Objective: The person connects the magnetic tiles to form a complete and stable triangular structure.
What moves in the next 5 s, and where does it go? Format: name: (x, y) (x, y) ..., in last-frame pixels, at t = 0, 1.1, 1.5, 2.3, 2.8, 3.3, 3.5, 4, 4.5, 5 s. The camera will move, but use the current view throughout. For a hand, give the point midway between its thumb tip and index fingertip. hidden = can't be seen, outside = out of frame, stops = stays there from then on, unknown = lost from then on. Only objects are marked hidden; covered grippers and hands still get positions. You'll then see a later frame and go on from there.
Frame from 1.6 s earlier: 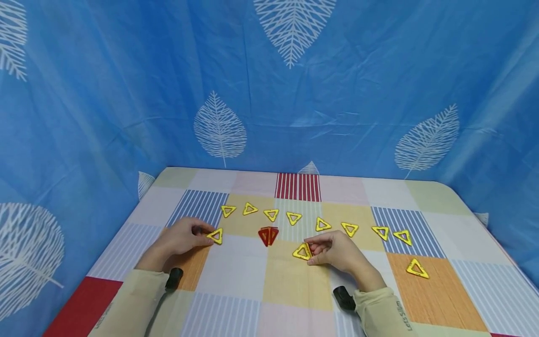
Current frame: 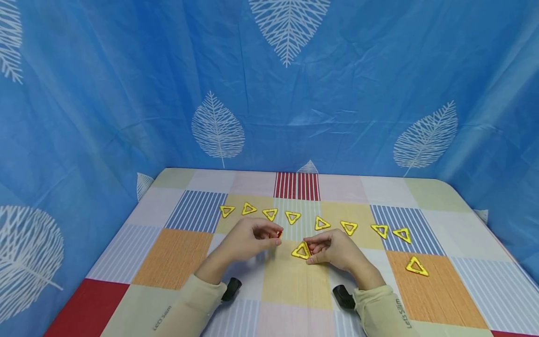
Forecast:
yellow and red triangular magnetic tile: (277, 234) (297, 242) (297, 243) (296, 250) stops
yellow and red triangular magnetic tile: (349, 227) (349, 227) (349, 227) (349, 227) (349, 227) (349, 227) (349, 227) (349, 229) (342, 223) (315, 249)
left hand: (284, 237) (303, 246) (303, 245) (305, 253) stops
right hand: (307, 253) (307, 252) (306, 253) (312, 245) (343, 231) (355, 229) (355, 228) (354, 231) (345, 227) (319, 251)

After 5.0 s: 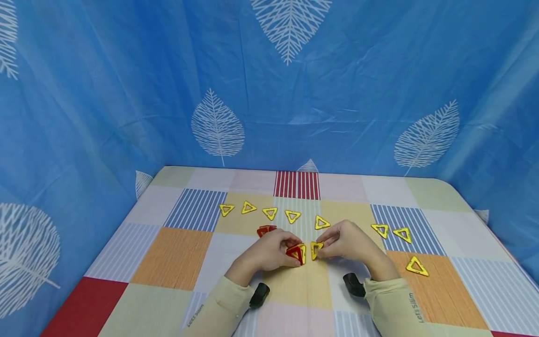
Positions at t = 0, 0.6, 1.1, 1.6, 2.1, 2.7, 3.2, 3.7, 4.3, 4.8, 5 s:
red magnetic tile pyramid: (265, 229) (265, 229) (265, 229) (265, 229) (265, 229) (261, 228) (257, 222) stops
yellow and red magnetic tile assembly: (298, 253) (297, 252) (297, 251) (307, 252) (338, 243) (338, 242) (337, 240) (338, 240) (341, 240) (345, 240) (345, 239)
yellow and red triangular magnetic tile: (295, 253) (295, 251) (294, 250) (306, 250) (338, 241) (339, 241) (338, 241) (338, 240) (340, 241) (344, 240) (345, 243)
yellow and red triangular magnetic tile: (316, 249) (304, 249) (303, 248) hidden hidden hidden hidden hidden hidden hidden hidden
yellow and red triangular magnetic tile: (292, 215) (292, 215) (292, 215) (292, 215) (292, 215) (292, 215) (292, 215) (295, 217) (299, 249) stops
left hand: (304, 256) (303, 255) (304, 254) (303, 255) (303, 254) (298, 233) (293, 216) (295, 218) (300, 250) stops
right hand: (319, 251) (305, 254) (300, 254) (312, 253) (342, 243) (343, 243) (343, 244) (342, 243) (344, 244) (348, 237) (339, 225)

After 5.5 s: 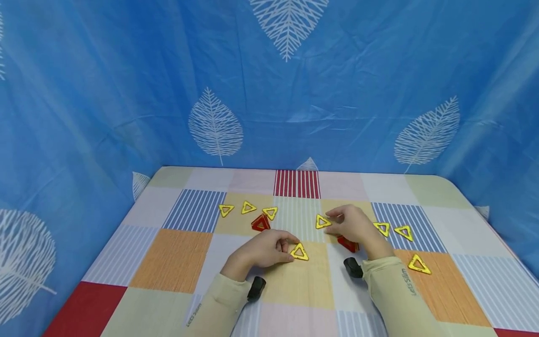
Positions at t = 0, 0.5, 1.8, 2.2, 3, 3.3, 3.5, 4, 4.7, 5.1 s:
yellow and red triangular magnetic tile: (323, 222) (322, 221) (303, 248) stops
yellow and red triangular magnetic tile: (226, 210) (226, 210) (226, 210) (226, 210) (226, 210) (226, 210) (225, 209) (228, 210) (230, 201) (251, 200)
left hand: (300, 253) (301, 253) (297, 253) (297, 253) (224, 196) (222, 204) (223, 207) (225, 210) (227, 198) (254, 200)
right hand: (327, 223) (325, 222) (305, 254) stops

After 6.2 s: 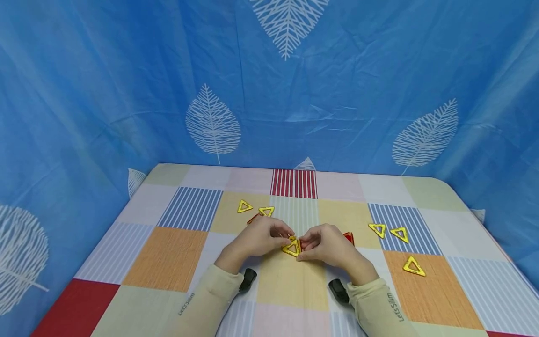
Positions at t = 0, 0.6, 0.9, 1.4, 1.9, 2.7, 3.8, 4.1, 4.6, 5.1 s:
yellow and red triangular magnetic tile: (291, 239) (290, 240) (291, 241) (290, 240) (290, 244) (288, 249) stops
left hand: (294, 240) (296, 244) (296, 245) (296, 245) (293, 246) (295, 249) (297, 254) stops
right hand: (300, 253) (299, 251) (299, 252) (301, 252) (304, 250) (304, 245) (397, 224) (403, 233) (408, 238) (405, 228)

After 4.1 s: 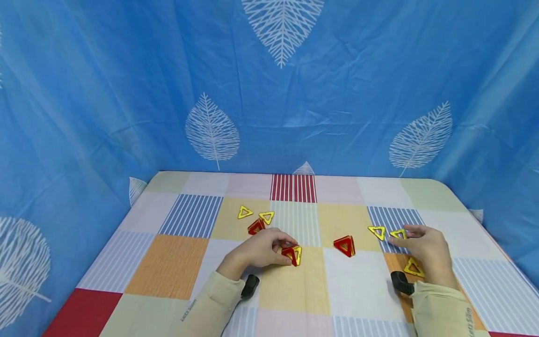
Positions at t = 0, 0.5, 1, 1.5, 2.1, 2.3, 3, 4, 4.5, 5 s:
yellow and red triangular magnetic tile: (296, 255) (296, 254) (296, 254) (296, 254) (296, 253) (297, 253) (296, 253) (292, 251) (294, 249) (314, 235)
yellow and red triangular magnetic tile: hidden hidden hidden hidden hidden hidden hidden (294, 248) (296, 247) (317, 233)
yellow and red triangular magnetic tile: (289, 256) (289, 255) (289, 255) (289, 255) (289, 254) (289, 254) (289, 254) (289, 251) (290, 250) (311, 235)
yellow and red triangular magnetic tile: (399, 235) (399, 235) (395, 226) (378, 221) (337, 229) (323, 241) (301, 252) (298, 249) (298, 247) hidden
right hand: (402, 235) (407, 239) (404, 229) (383, 220) (339, 231) (326, 242) (304, 255) (297, 255) (297, 252) (316, 238)

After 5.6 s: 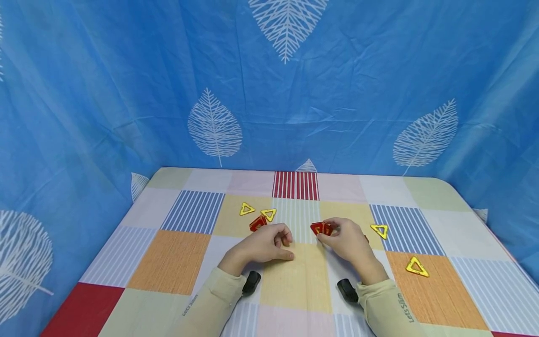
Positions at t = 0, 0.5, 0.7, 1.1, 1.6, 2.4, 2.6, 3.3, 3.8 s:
yellow and red triangular magnetic tile: (247, 210) (247, 210) (247, 210) (246, 207) (247, 210) (302, 236) (311, 252) (305, 253) (305, 253)
left hand: (294, 252) (253, 203) (248, 204) (248, 208) (248, 209) (305, 236) (313, 253) (309, 254) (308, 256)
right hand: (323, 231) (323, 231) (323, 231) (323, 231) (323, 231) (322, 232) (323, 231) (326, 227) (358, 213)

